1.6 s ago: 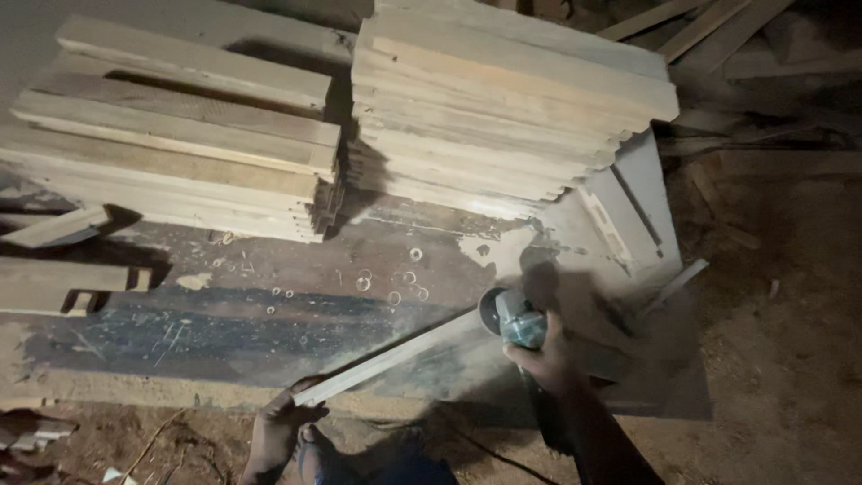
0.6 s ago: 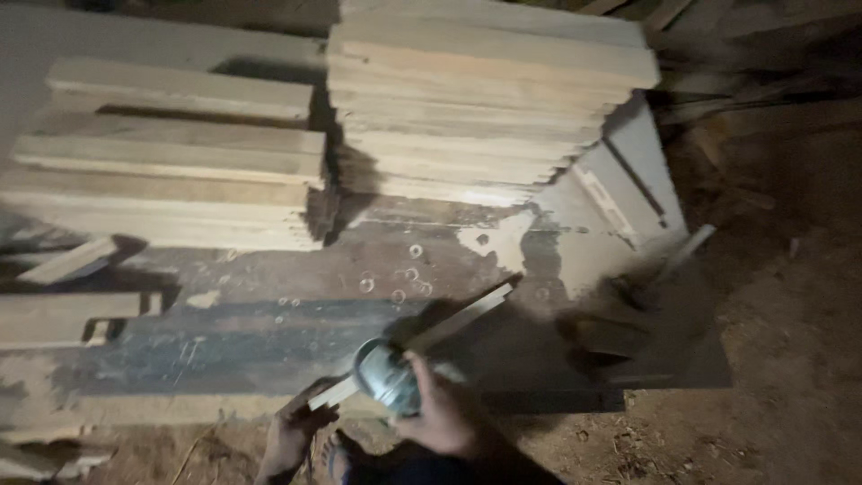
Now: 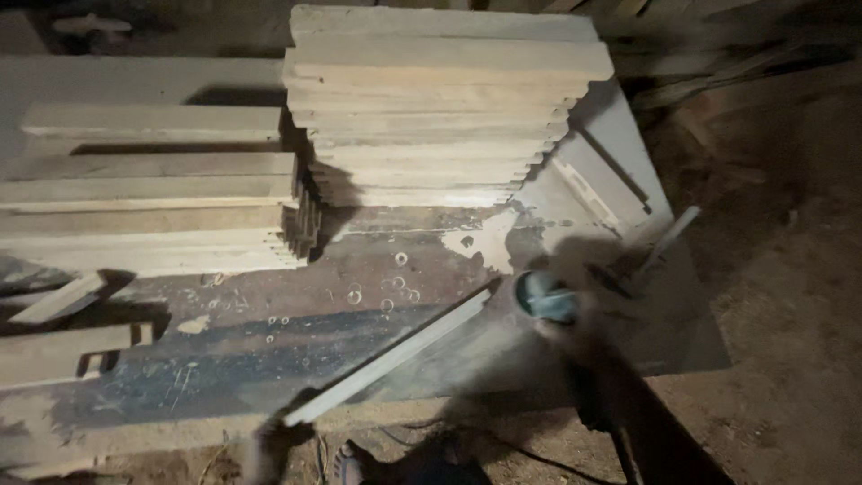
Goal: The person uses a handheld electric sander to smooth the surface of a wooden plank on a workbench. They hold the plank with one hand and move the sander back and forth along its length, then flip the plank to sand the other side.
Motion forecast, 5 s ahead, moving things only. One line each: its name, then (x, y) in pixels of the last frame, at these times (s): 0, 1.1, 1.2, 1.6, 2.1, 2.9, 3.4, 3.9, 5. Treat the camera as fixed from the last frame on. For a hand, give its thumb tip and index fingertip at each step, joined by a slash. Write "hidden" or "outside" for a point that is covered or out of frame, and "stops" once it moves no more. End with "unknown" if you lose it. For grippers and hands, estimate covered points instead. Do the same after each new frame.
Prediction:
handheld electric disc sander: (547, 299) (496, 336) (489, 335) (472, 331) (470, 331) (489, 328) (472, 333) (504, 333) (476, 346)
pale notched wooden plank: (391, 358) (341, 377) (342, 382) (337, 386) (335, 385) (341, 386) (337, 388) (347, 387) (342, 399)
left hand: (306, 420)/(302, 390) (401, 364)/(389, 336) (397, 364)/(389, 333) (394, 370)/(389, 334) (400, 364)/(391, 339) (406, 366)/(390, 339) (407, 371)/(389, 338) (406, 378)/(402, 352) (408, 386)/(407, 352)
right hand: (530, 342)/(565, 296) (492, 373)/(517, 318) (484, 370)/(507, 316) (469, 367)/(491, 310) (468, 366)/(488, 312) (489, 358)/(504, 314) (473, 368)/(483, 319) (499, 367)/(519, 313) (477, 385)/(494, 323)

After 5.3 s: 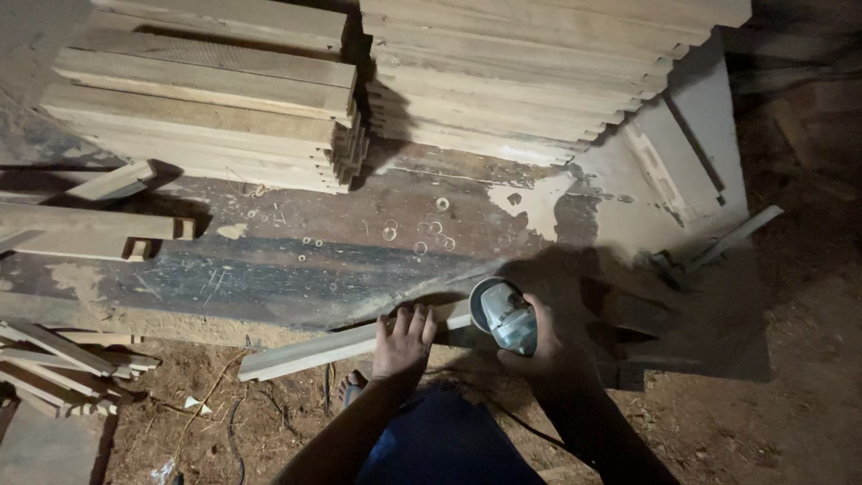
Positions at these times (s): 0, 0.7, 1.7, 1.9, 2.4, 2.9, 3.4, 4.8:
handheld electric disc sander: (506, 318) (515, 317) (556, 329) (544, 328) (516, 314) stops
pale notched wooden plank: (357, 342) (358, 343) (359, 306) (361, 310) (357, 315) stops
left hand: (422, 342)/(430, 309) (424, 340)/(429, 309) (417, 327)/(431, 284) (426, 322)/(422, 291) (435, 318)/(421, 293) (433, 317)/(419, 297) (434, 322)/(420, 297) (434, 325)/(425, 299)
right hand: (501, 356)/(527, 296) (505, 354)/(533, 295) (548, 357)/(586, 318) (535, 360)/(557, 319) (508, 341)/(531, 296) (500, 351)/(526, 298) (500, 356)/(524, 298) (504, 358)/(535, 310)

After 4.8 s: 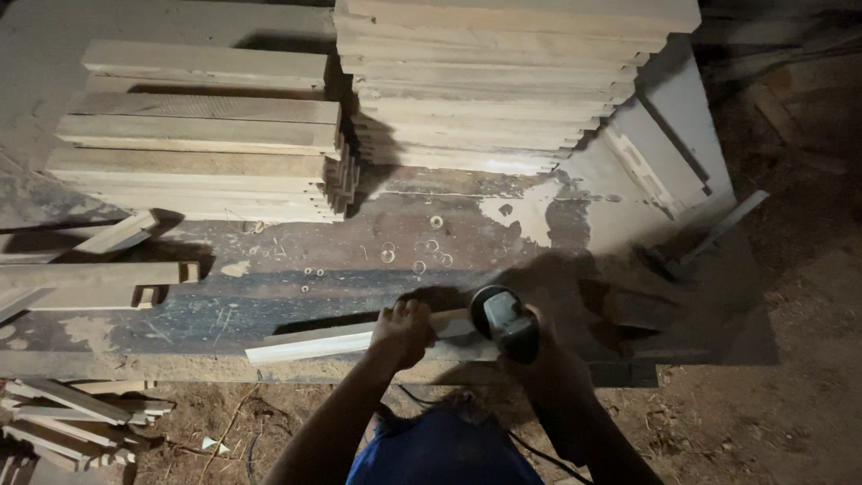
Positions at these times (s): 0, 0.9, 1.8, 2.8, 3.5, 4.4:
handheld electric disc sander: (508, 322) (504, 325) (502, 325) (532, 324) (516, 342) (570, 356)
pale notched wooden plank: (360, 338) (358, 350) (359, 350) (367, 352) (363, 354) (372, 302)
left hand: (436, 337)/(424, 313) (422, 344)/(427, 310) (420, 345)/(430, 309) (423, 353)/(431, 313) (412, 355)/(431, 317) (378, 282)/(368, 278)
right hand: (504, 363)/(530, 313) (502, 361)/(522, 307) (501, 365)/(521, 308) (531, 349)/(542, 316) (532, 352)/(509, 355) (582, 368)/(554, 368)

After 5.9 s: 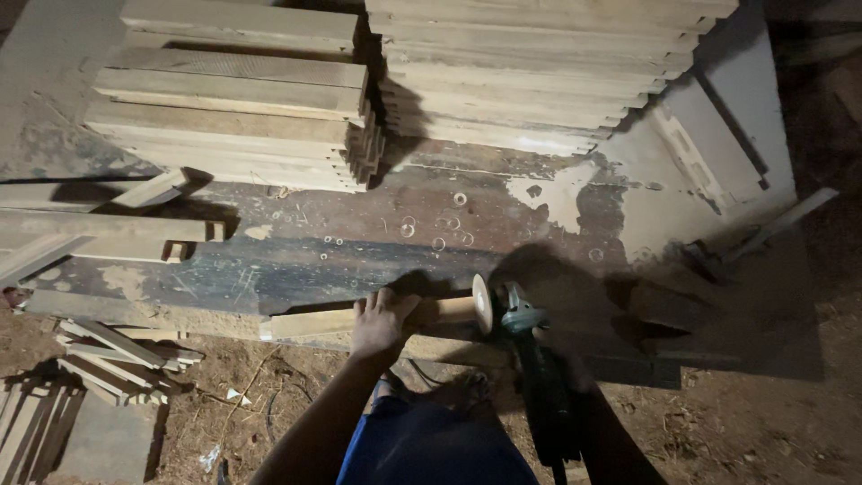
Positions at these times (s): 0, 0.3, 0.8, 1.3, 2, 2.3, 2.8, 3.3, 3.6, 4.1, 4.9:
handheld electric disc sander: (523, 326) (522, 324) (557, 327) (516, 303) (500, 304) (498, 303) (517, 299) (512, 299) (532, 309) (500, 307) (498, 305)
left hand: (415, 327)/(417, 294) (413, 324)/(417, 294) (437, 321)/(431, 291) (437, 320)/(428, 296) (433, 322)/(429, 302) (434, 323)/(430, 301) (429, 325)/(431, 293) (432, 325)/(430, 297) (423, 315)/(437, 280) (429, 327)/(433, 290) (428, 329)/(435, 291)
right hand: (539, 332)/(514, 347) (539, 331)/(514, 338) (570, 371)/(557, 360) (502, 338)/(524, 293) (492, 337)/(516, 286) (490, 337)/(517, 293) (508, 333)/(525, 292) (500, 332)/(515, 293) (523, 341)/(550, 294) (491, 344)/(521, 288) (486, 338)/(518, 284)

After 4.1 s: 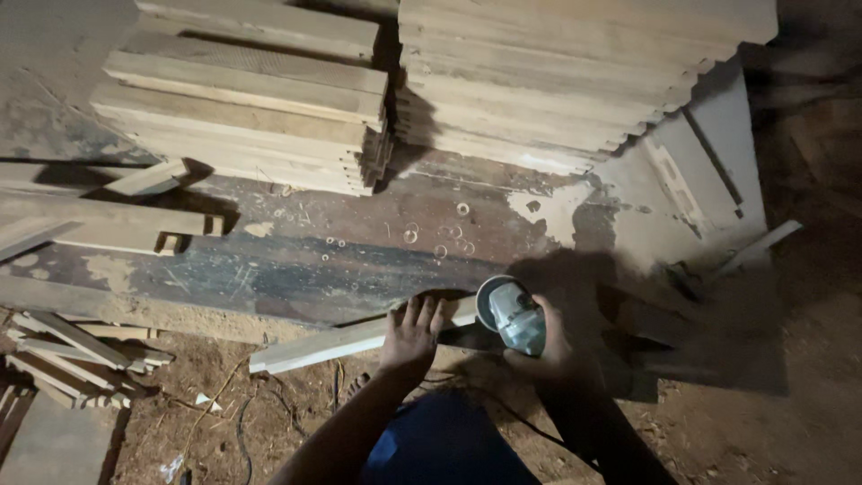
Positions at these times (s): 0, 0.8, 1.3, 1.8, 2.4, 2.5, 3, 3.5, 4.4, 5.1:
handheld electric disc sander: (515, 317) (514, 315) (530, 316) (540, 313) (540, 325) (528, 316) (521, 316) (518, 318) (530, 320) (544, 319)
pale notched wooden plank: (365, 337) (365, 335) (368, 335) (367, 334) (370, 319) (364, 316) (365, 319) (364, 322) (367, 325) (370, 323)
right hand: (507, 353)/(534, 299) (504, 347)/(533, 295) (516, 347)/(538, 296) (517, 338)/(537, 290) (526, 353)/(548, 307) (521, 357)/(543, 310) (515, 353)/(541, 306) (508, 348)/(535, 303) (521, 343)/(533, 312) (526, 343)/(543, 301)

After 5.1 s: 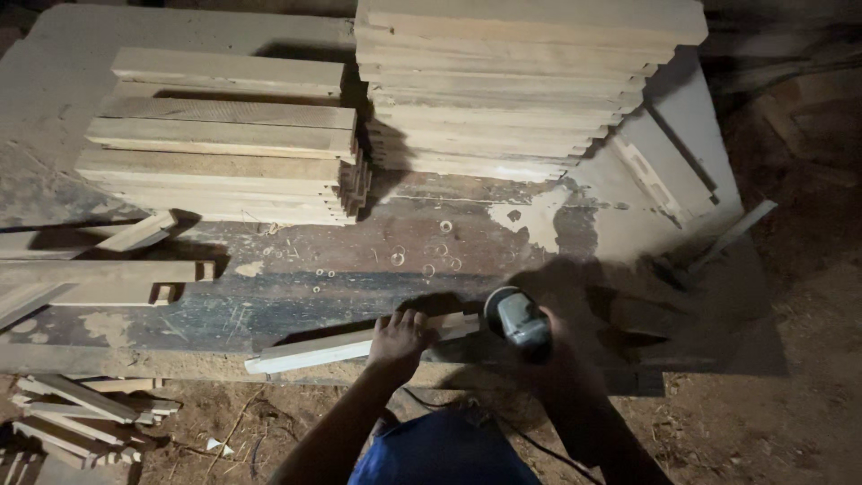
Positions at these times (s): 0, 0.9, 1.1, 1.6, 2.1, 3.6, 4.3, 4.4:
handheld electric disc sander: (521, 322) (494, 324) (493, 325) (497, 327) (502, 323) hidden (571, 361) (549, 341)
pale notched wooden plank: (361, 345) (353, 352) (352, 354) (354, 357) (356, 356) (62, 270) stops
yellowish notched wooden plank: (220, 139) (220, 139) (220, 139) (220, 139) (220, 139) (216, 188) (402, 348) (401, 343)
left hand: (426, 341)/(420, 320) (419, 347)/(423, 314) (420, 348)/(424, 316) (422, 349)/(425, 314) (421, 349)/(426, 315) (270, 197)/(269, 167) (445, 335)/(458, 294) (448, 341)/(446, 294)
right hand: (505, 347)/(518, 304) (487, 357)/(512, 303) (491, 358)/(515, 309) (500, 369)/(520, 312) (500, 357)/(521, 310) (512, 293)/(547, 250) (530, 349)/(568, 298) (529, 352)/(565, 300)

